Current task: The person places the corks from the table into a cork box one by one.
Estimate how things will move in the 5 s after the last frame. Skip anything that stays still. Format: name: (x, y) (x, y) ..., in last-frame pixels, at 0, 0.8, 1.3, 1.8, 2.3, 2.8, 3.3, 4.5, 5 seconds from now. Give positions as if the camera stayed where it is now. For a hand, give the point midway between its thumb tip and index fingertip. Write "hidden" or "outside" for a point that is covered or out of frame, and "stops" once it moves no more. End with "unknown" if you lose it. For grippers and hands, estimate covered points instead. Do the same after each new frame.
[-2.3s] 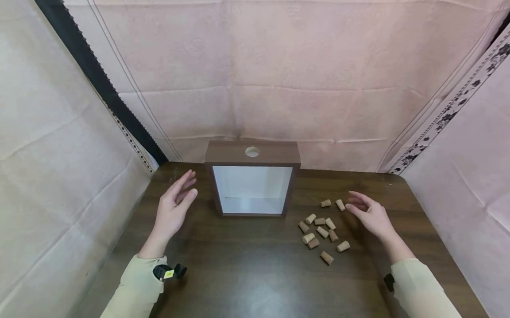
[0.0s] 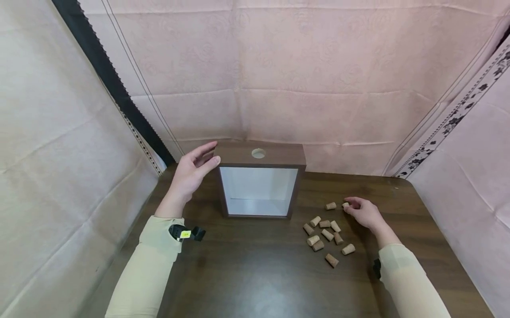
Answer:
light tan cork: (346, 206) (349, 194) (337, 178) (328, 159) (297, 152) (267, 148) (258, 150) (255, 210) (255, 210)
right hand: (342, 204) (345, 190) (335, 173) (325, 157) (294, 151) (265, 147) (256, 147) stops

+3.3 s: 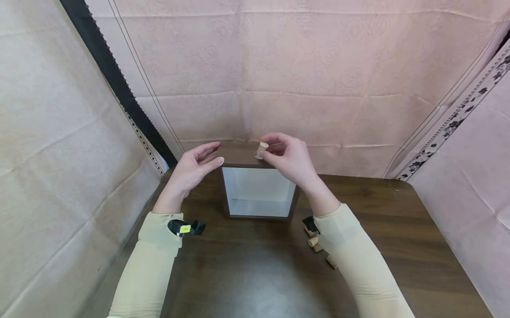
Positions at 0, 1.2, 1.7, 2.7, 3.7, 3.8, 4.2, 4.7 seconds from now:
light tan cork: (261, 150) (258, 210) stops
right hand: (259, 148) (257, 151) (259, 151) (316, 174) (348, 230) (350, 234) (351, 246) (348, 250)

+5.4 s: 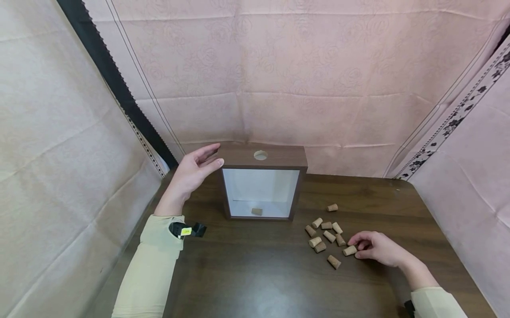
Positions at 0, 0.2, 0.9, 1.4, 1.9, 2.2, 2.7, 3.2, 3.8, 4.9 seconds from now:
light tan cork: (350, 250) (350, 250) (351, 248) (351, 240) (345, 228) (339, 222) (328, 213) (301, 207) (264, 201) (263, 148)
right hand: (350, 251) (350, 251) (352, 248) (352, 240) (347, 228) (340, 221) (329, 210) (303, 204) (266, 198) (261, 146)

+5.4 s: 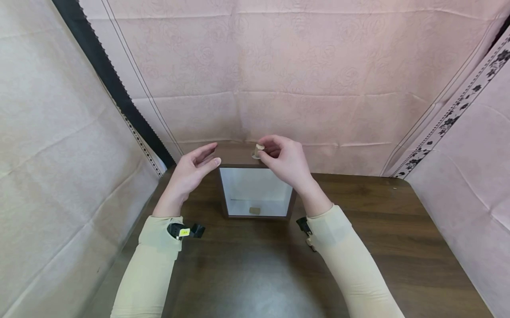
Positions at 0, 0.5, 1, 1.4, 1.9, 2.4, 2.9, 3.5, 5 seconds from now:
light tan cork: (258, 151) (246, 202) stops
right hand: (257, 149) (257, 150) (257, 150) (260, 150) (287, 178) (308, 217) (324, 245) (329, 257) (328, 259)

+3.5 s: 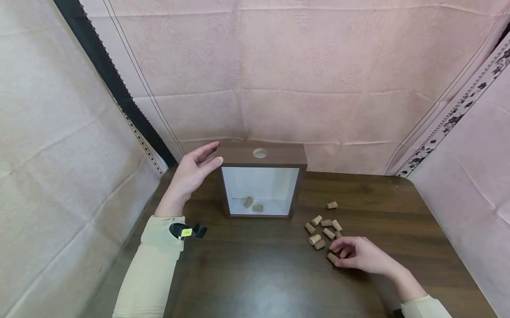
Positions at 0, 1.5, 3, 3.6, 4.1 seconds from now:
brown cork: (333, 259) (333, 258) (295, 187) (276, 156) (267, 148)
right hand: (331, 257) (331, 259) (293, 187) (275, 153) (267, 144)

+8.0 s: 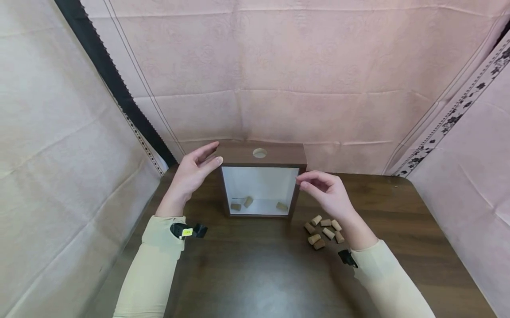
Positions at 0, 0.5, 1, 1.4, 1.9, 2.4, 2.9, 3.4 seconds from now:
right hand: (298, 182) (314, 203) (323, 217) (333, 232) (337, 238) stops

